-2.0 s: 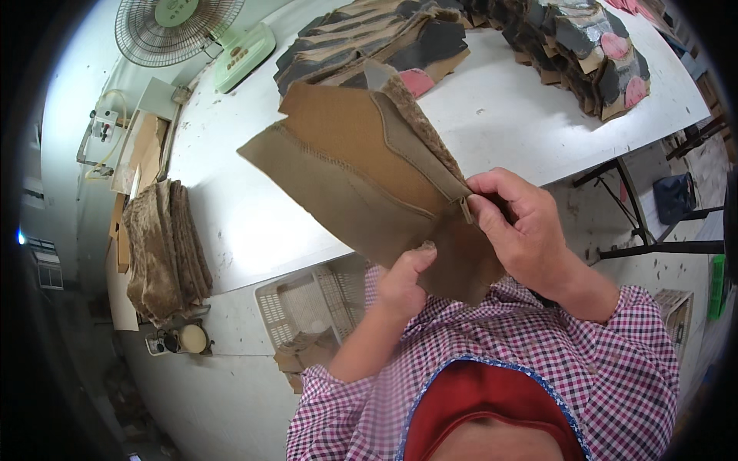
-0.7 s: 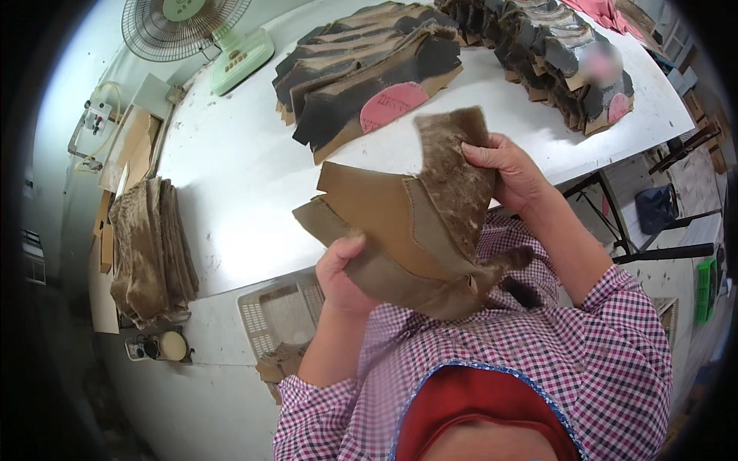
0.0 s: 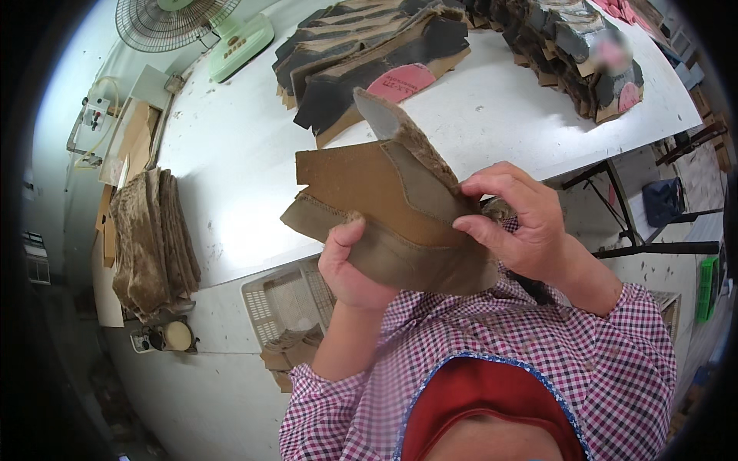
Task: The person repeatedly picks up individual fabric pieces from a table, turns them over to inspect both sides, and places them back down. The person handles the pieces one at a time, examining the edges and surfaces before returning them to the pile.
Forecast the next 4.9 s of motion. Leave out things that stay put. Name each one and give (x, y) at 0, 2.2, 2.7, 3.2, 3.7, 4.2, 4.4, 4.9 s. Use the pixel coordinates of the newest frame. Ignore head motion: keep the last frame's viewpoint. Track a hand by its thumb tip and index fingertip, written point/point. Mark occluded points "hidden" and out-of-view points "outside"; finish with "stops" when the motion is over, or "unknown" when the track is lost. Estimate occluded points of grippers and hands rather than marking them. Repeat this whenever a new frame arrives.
brown fur-lined shoe upper piece: (398, 207) (413, 129) (404, 175) (413, 181) (378, 196) (373, 180) (389, 188) (369, 166)
left hand: (342, 229)/(365, 175) (440, 270)/(448, 226) (433, 268)/(437, 231) (433, 276)/(432, 214) (401, 264)/(399, 205) (406, 263)/(400, 213) (414, 249)/(398, 206) (436, 239)/(420, 212)
right hand: (466, 216)/(471, 189) (516, 67)/(490, 62) (480, 193)/(446, 192) (449, 166)/(439, 178) (478, 215)/(483, 191) (477, 244)/(481, 226) (476, 250)/(478, 237) (470, 232)/(474, 220)

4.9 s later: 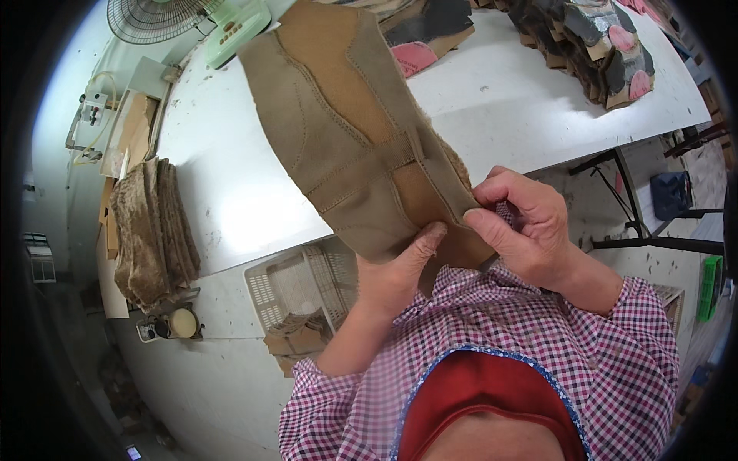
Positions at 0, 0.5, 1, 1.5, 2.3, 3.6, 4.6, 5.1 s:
brown fur-lined shoe upper piece: (363, 150) (377, 145) (406, 137) (451, 142) (465, 132) (440, 161) (434, 167) (428, 170)
left hand: (435, 226)/(418, 198) (449, 227)/(438, 205) (479, 240)/(469, 215) (495, 252)/(485, 225) (449, 214)/(443, 189) (459, 200)/(466, 182) (405, 219)/(403, 205) (405, 225)/(404, 210)
right hand: (472, 220)/(476, 207) (470, 201)/(469, 190) (477, 161)/(474, 155) (522, 62)/(504, 59) (559, 74)/(542, 73) (464, 171)/(443, 134) (427, 182)/(389, 155) (431, 185)/(386, 166)

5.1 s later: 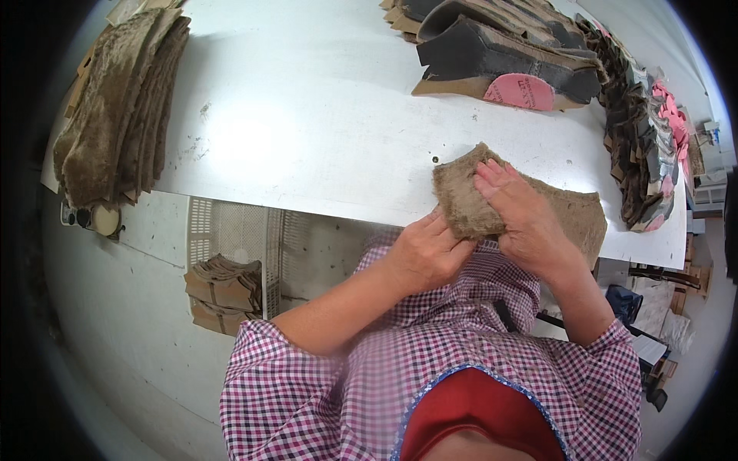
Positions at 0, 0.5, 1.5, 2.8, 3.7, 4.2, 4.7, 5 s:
brown fur-lined shoe upper piece: (519, 207) (540, 215) (543, 209) (521, 204) (534, 206) (539, 206) (533, 201) (565, 221)
left hand: (464, 243)/(477, 231) (498, 153)/(507, 148) (491, 188)/(512, 147) (554, 245)/(576, 218) (563, 232)/(582, 205) (530, 222)/(546, 190) (565, 203)/(571, 183) (576, 216)/(590, 204)
right hand: (506, 219)/(480, 179) (491, 226)/(479, 185) (612, 193)/(600, 190) (585, 206)/(590, 205) (570, 226)/(587, 200) (540, 229)/(552, 197) (579, 223)/(599, 203) (601, 244)/(608, 235)

